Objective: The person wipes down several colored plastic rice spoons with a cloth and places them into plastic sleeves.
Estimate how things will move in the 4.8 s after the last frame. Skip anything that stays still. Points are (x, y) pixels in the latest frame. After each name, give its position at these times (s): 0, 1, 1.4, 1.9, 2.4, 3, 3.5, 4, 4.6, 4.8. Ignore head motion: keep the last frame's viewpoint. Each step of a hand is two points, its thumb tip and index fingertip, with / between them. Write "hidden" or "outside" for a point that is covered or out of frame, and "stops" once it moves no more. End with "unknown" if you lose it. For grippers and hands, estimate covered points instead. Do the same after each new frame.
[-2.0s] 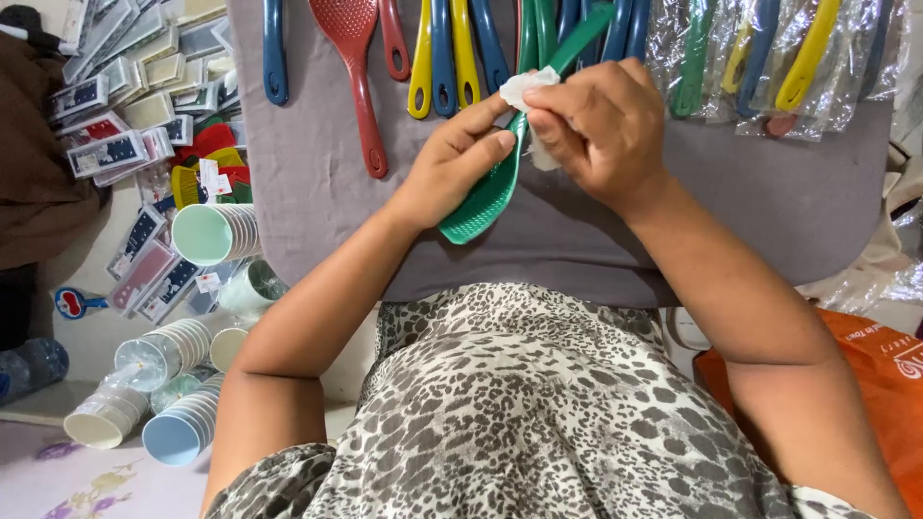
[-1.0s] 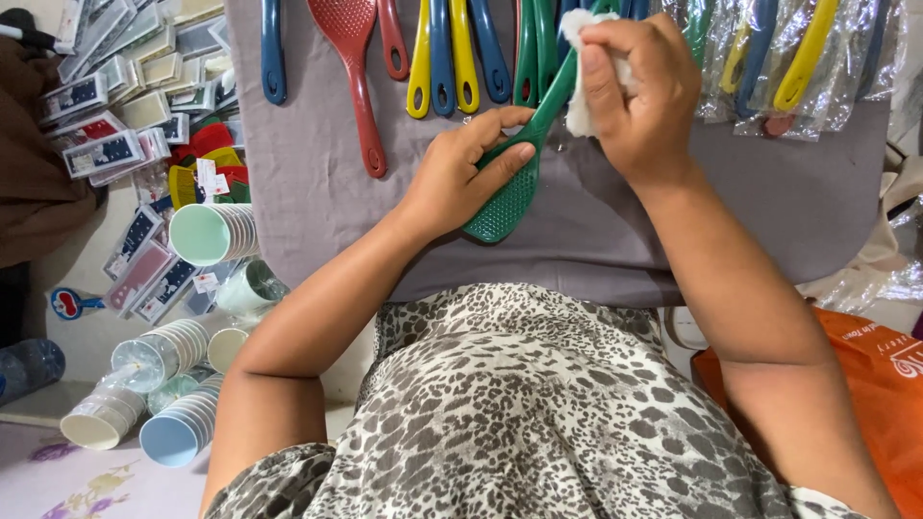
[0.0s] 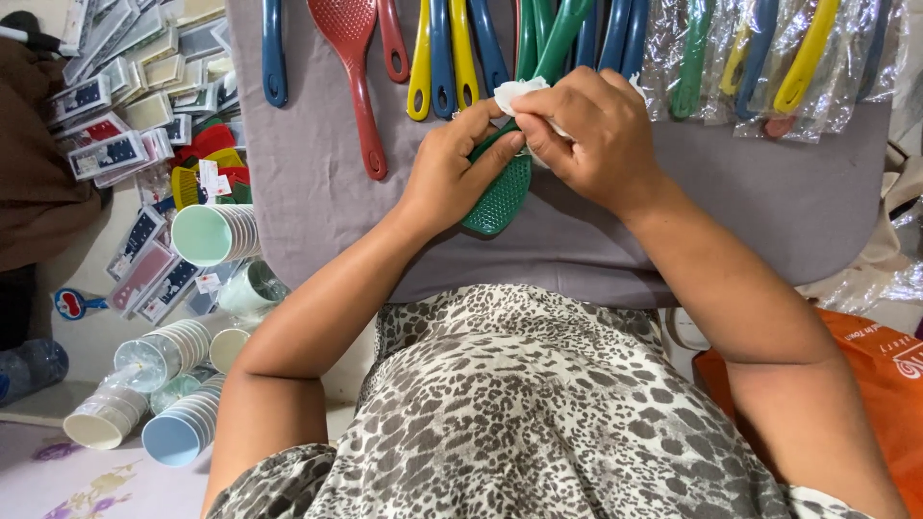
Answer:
green plastic rice spoon: (522, 127) (538, 130) (522, 127) (529, 122) (527, 106) (547, 154) (501, 144) (519, 112) (511, 145) (515, 127)
white wiping cloth: (528, 104) (592, 64) (528, 103) (571, 84) (554, 143) (570, 90) (551, 85) (513, 133) (541, 84) (505, 124)
left hand: (517, 143)/(514, 106) (529, 156)/(535, 120) (516, 143)/(517, 108) (514, 148)/(525, 106) (516, 136)/(511, 112) (475, 117)/(483, 53) (503, 140)/(518, 129) (504, 164)/(521, 137) (520, 181)/(528, 128) (512, 181)/(516, 147)
right hand: (523, 112)/(524, 103) (596, 37)/(600, 28) (522, 115)/(523, 103) (572, 70)/(574, 59) (533, 115)/(545, 107) (546, 104)/(565, 88) (558, 93)/(552, 84) (504, 148)/(505, 125) (536, 108)/(541, 74) (502, 134)/(499, 123)

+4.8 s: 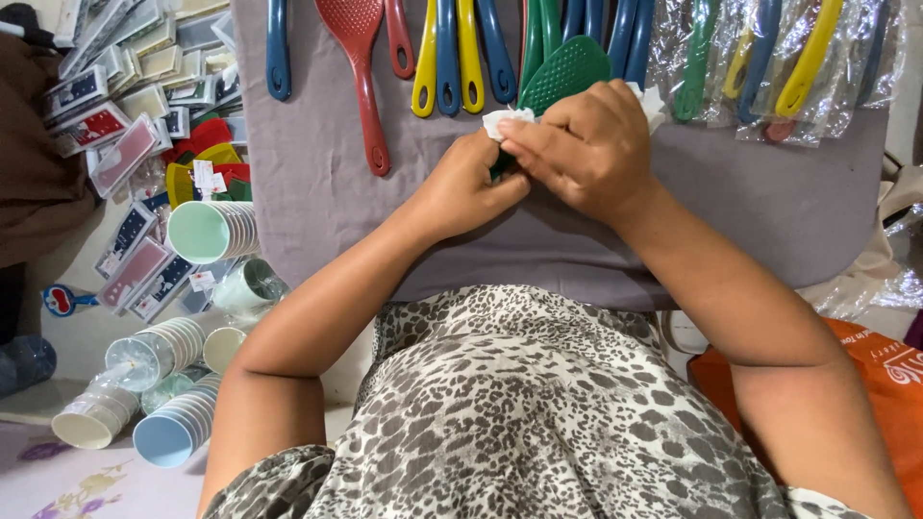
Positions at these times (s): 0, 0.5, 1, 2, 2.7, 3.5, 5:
green plastic rice spoon: (522, 127) (521, 145) (528, 147) (505, 130) (505, 131) (503, 116) (514, 146)
white wiping cloth: (513, 124) (574, 85) (592, 79) (539, 101) (541, 103) (517, 122) (525, 100)
left hand: (518, 181)/(523, 148) (524, 183)/(538, 131) (524, 182)/(540, 134) (515, 167)/(526, 115) (516, 168)/(528, 111) (513, 165)/(525, 105) (515, 183)/(515, 155)
right hand: (510, 134)/(508, 123) (565, 80)/(575, 76) (581, 63)/(587, 50) (542, 114)/(530, 98) (542, 124)/(535, 116) (520, 143)/(516, 132) (528, 122)/(518, 106)

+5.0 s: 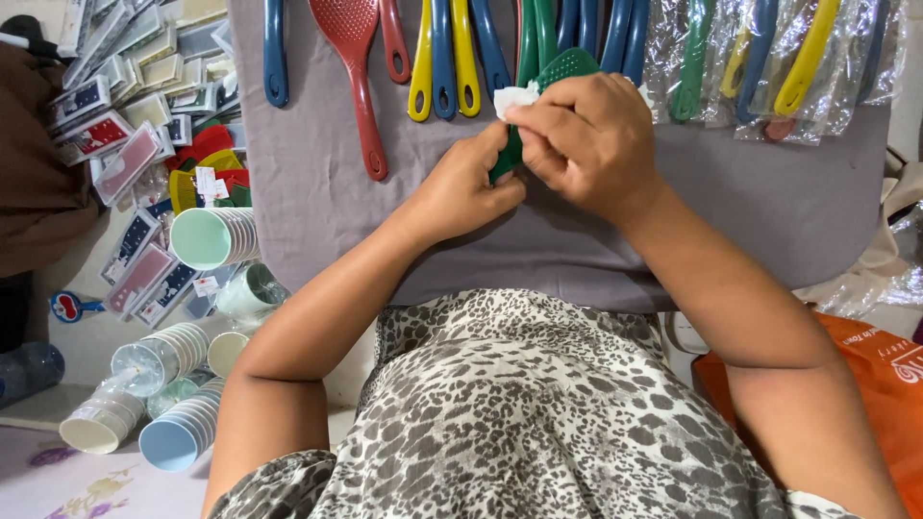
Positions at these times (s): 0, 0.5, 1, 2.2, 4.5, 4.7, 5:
green plastic rice spoon: (511, 147) (509, 138) (528, 131) (504, 101) (556, 124) stops
white wiping cloth: (519, 101) (609, 90) (607, 73) (554, 197) (630, 109) stops
left hand: (512, 184)/(511, 157) (487, 117)/(520, 138) (531, 155)/(532, 90) (496, 120)/(491, 62) unknown
right hand: (524, 123)/(513, 107) (626, 33)/(625, 20) (611, 60)/(623, 36) (545, 154)/(539, 143) (530, 191)/(527, 193) stops

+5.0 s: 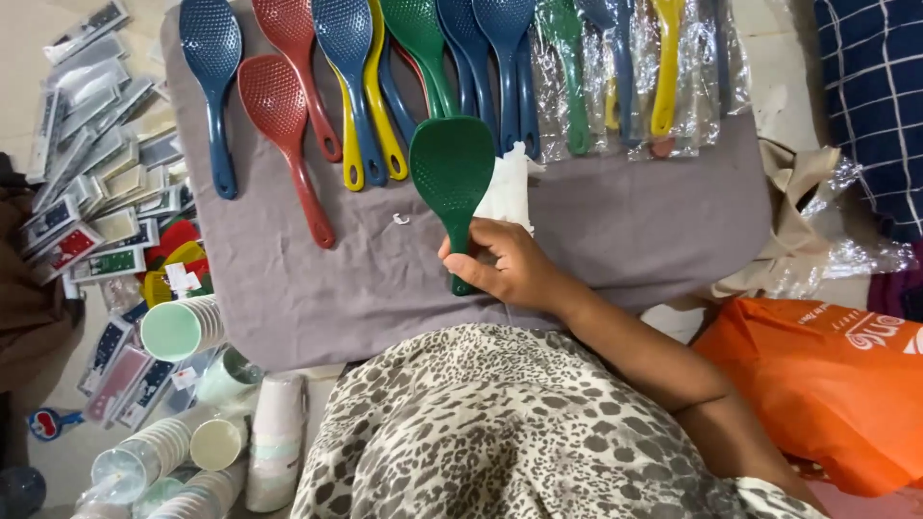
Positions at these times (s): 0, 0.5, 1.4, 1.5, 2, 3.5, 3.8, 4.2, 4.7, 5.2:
green plastic rice spoon: (454, 202) (456, 205) (455, 209) (458, 207) (459, 208) (401, 218) (414, 216) (405, 218) (398, 237) (395, 165)
clear plastic sleeve: hidden hidden hidden hidden hidden hidden hidden hidden (562, 148) (458, 184)
right hand: (448, 265)/(447, 266) (450, 263)/(446, 263) (446, 272)/(440, 266) (446, 270)/(440, 265) (446, 270)/(440, 266) (792, 218)/(789, 221) (777, 224)/(774, 229) unknown

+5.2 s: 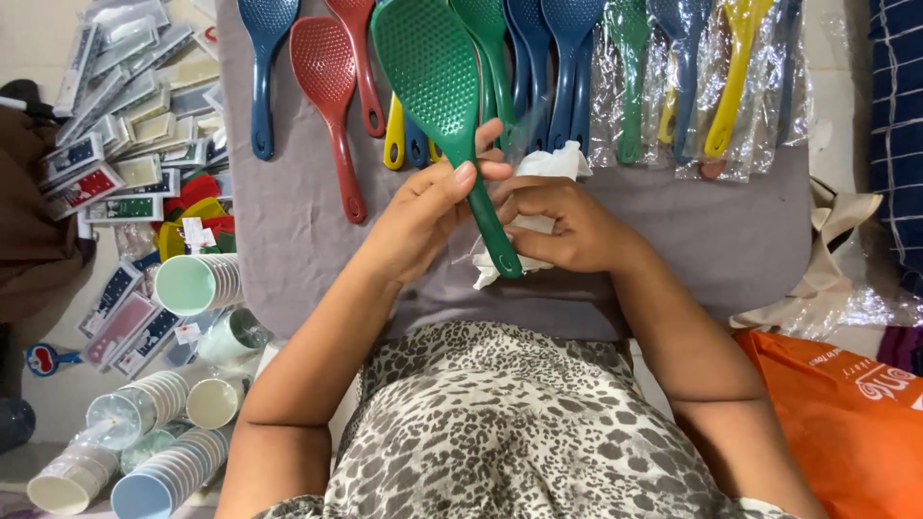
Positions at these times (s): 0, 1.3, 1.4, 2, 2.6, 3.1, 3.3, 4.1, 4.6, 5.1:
green plastic rice spoon: (454, 137) (507, 169) (517, 172) (626, 116) (598, 131) (609, 128) (611, 124) (610, 129) (601, 128) (597, 130)
clear plastic sleeve: (512, 166) (476, 233) (478, 227) (479, 116) (397, 99) (409, 93) (420, 99) (416, 94) (418, 148) (412, 153)
left hand: (469, 170)/(510, 168) (510, 228)/(501, 235) (513, 232)/(507, 232) (502, 214)/(501, 151) (439, 147)/(319, 66) (379, 124)/(248, 84) (392, 131)/(289, 86) (427, 153)/(404, 76) (486, 202)/(489, 125) (491, 187)/(505, 164)
right hand: (506, 231)/(505, 229) (531, 173)/(516, 142) (528, 171)/(529, 164) (622, 115)/(595, 95) (542, 164)/(536, 110) (562, 152)/(552, 108) (563, 147)/(555, 106) (571, 152)/(562, 111) (556, 158)/(545, 115) (549, 168)/(537, 122)

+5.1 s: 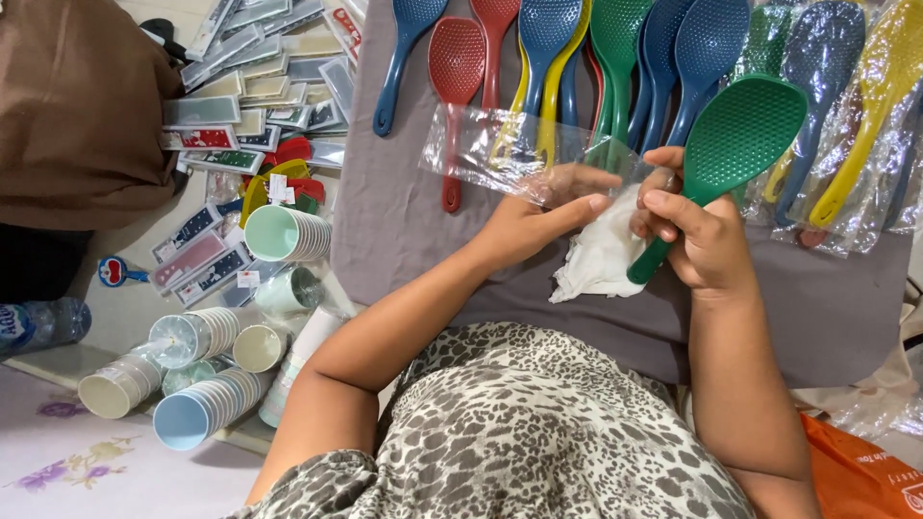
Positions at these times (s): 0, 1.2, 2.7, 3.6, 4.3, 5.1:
green plastic rice spoon: (712, 176) (755, 181) (744, 161) (753, 164) (751, 164) (684, 179)
clear plastic sleeve: (526, 156) (528, 149) (505, 151) (508, 150) (514, 153) (536, 157)
left hand: (597, 205)/(612, 187) (575, 175)/(577, 182) (560, 149)/(560, 169) (554, 145)/(559, 171) (559, 159)/(556, 178) (583, 182)/(584, 178)
right hand: (654, 201)/(651, 155) (771, 154)/(737, 158) (785, 153)/(772, 131) (803, 154)/(777, 145) (783, 161)/(784, 130) (714, 173)/(715, 141)

